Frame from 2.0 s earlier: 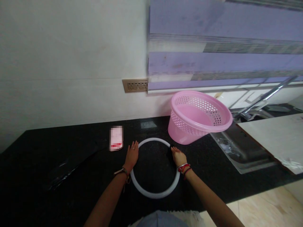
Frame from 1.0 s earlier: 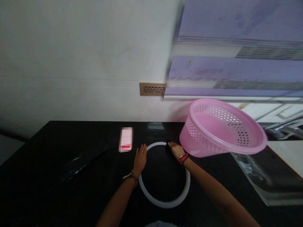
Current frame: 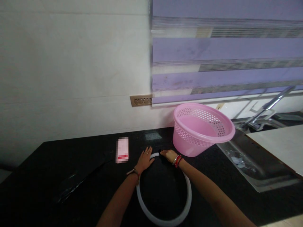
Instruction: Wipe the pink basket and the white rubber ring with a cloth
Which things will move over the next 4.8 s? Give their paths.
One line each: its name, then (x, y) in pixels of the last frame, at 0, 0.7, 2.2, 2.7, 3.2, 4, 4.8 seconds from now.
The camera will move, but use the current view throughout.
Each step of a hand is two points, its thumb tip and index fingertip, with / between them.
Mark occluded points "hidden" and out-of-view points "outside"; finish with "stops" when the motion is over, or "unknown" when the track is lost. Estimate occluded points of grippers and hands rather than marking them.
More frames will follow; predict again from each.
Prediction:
small black cloth: (162, 156) (173, 162) (156, 154) (170, 159) (180, 170) (160, 154) (181, 171)
left hand: (152, 158)/(152, 148) (150, 157)/(151, 150) (148, 156)/(148, 149) (148, 156)/(146, 149) (147, 161)/(144, 154) (150, 155)/(150, 149) (147, 163)/(145, 157)
right hand: (165, 156)/(159, 154) (177, 162)/(172, 158) (157, 155)/(153, 153) (173, 159)/(168, 155) (184, 172)/(179, 166) (163, 154)/(158, 151) (186, 174)/(180, 166)

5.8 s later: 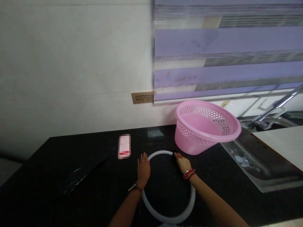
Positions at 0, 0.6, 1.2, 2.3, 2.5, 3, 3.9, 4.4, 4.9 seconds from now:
white rubber ring: (168, 187) (169, 184) (169, 184) (169, 185) (168, 185) (166, 186) (163, 187) (161, 184) (165, 181)
small black cloth: (175, 158) (168, 153) (174, 155) (169, 153) (179, 161) (173, 156) (174, 161) (178, 165) (163, 151)
left hand: (148, 160)/(147, 154) (147, 160)/(147, 154) (147, 160)/(147, 154) (148, 159)/(146, 153) (148, 159)/(146, 153) (153, 154)/(153, 146) (153, 153)/(153, 147) (146, 157)/(145, 151) (142, 163)/(142, 156)
right hand: (178, 157)/(174, 153) (169, 152)/(166, 149) (178, 156)/(174, 151) (172, 154)/(168, 150) (183, 160)/(178, 155) (176, 156)/(171, 153) (178, 161)/(173, 156) (182, 166)/(178, 159) (165, 150)/(161, 147)

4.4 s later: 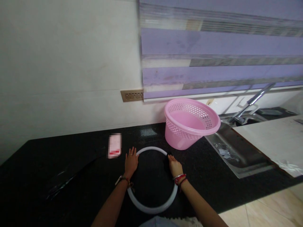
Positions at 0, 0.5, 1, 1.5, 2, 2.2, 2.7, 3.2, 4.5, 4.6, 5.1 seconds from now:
white rubber ring: (152, 180) (155, 177) (151, 180) (150, 181) (151, 182) (151, 182) (151, 182) (150, 182) (153, 182) (155, 183) (150, 186)
small black cloth: (168, 160) (154, 148) (155, 151) (162, 157) (156, 152) (162, 157) (164, 160) (160, 156) (163, 156) (161, 154) (160, 158)
left hand: (137, 155)/(136, 149) (133, 162)/(133, 154) (138, 152)/(138, 146) (137, 153)/(139, 147) (138, 153)/(139, 148) (137, 154)/(139, 148) (137, 154)/(139, 148) (137, 155)/(139, 148) (137, 157)/(136, 151) (139, 157)/(136, 151) (141, 153)/(141, 147)
right hand: (172, 161)/(168, 155) (156, 147)/(152, 145) (158, 152)/(153, 148) (165, 156)/(161, 151) (159, 153)/(154, 149) (165, 157)/(159, 153) (162, 156)/(158, 153) (159, 154)/(155, 152) (167, 156)/(162, 151) (164, 153)/(158, 149) (164, 159)/(158, 153)

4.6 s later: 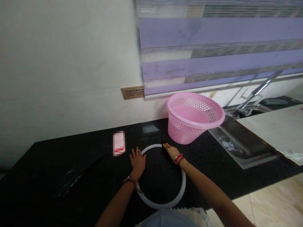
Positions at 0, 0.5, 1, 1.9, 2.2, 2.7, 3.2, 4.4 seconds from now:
white rubber ring: (160, 177) (155, 180) (160, 178) (157, 180) stops
small black cloth: (165, 149) (164, 153) (168, 152) (166, 153) (170, 158) (167, 156) (163, 153) (172, 163)
left hand: (144, 153)/(140, 147) (145, 149)/(145, 143) (142, 153)/(139, 148) (144, 150)/(145, 143) stops
right hand: (167, 148)/(162, 144) (168, 153)/(161, 148) (170, 151)/(165, 146) (169, 152)/(163, 147) (171, 155)/(165, 150) (168, 152)/(162, 149) (166, 150)/(160, 149) (175, 162)/(169, 156)

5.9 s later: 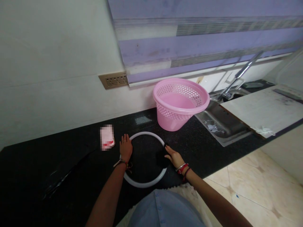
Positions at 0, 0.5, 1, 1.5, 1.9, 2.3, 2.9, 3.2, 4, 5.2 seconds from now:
small black cloth: (163, 156) (164, 155) (158, 141) (161, 148) (163, 151) (162, 149) (164, 154) (164, 145) (160, 144) (160, 146)
right hand: (165, 155)/(163, 146) (166, 153)/(163, 146) (161, 140)/(156, 135) (163, 146)/(160, 142) (165, 146)/(161, 142) (164, 147)/(159, 142) (167, 149)/(161, 146) (169, 142)/(167, 135) (163, 145)/(159, 140) (166, 148)/(160, 142)

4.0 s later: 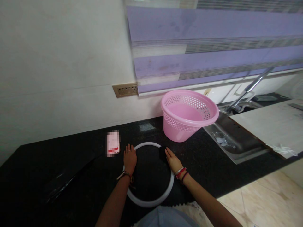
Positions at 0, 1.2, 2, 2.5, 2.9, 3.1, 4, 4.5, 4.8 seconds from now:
white rubber ring: (148, 174) (149, 175) (152, 175) (153, 169) (153, 169) (154, 163) (154, 169) (156, 168) (156, 167)
small black cloth: (164, 154) (165, 156) (160, 149) (164, 148) (170, 157) (168, 146) (167, 150) (165, 146) (168, 148)
left hand: (134, 150)/(132, 145) (134, 149)/(132, 144) (137, 149)/(141, 142) (135, 149)/(138, 142) (135, 150)/(137, 142) (134, 152)/(134, 143) (139, 146)/(139, 140) (136, 151)/(134, 145) (135, 151)/(133, 145)
right hand: (168, 156)/(164, 150) (171, 159)/(165, 153) (168, 152)/(161, 146) (171, 150)/(165, 144) (177, 162)/(171, 154) (173, 151)/(168, 145) (175, 156)/(167, 148) (172, 150)/(165, 142) (175, 154)/(168, 147)

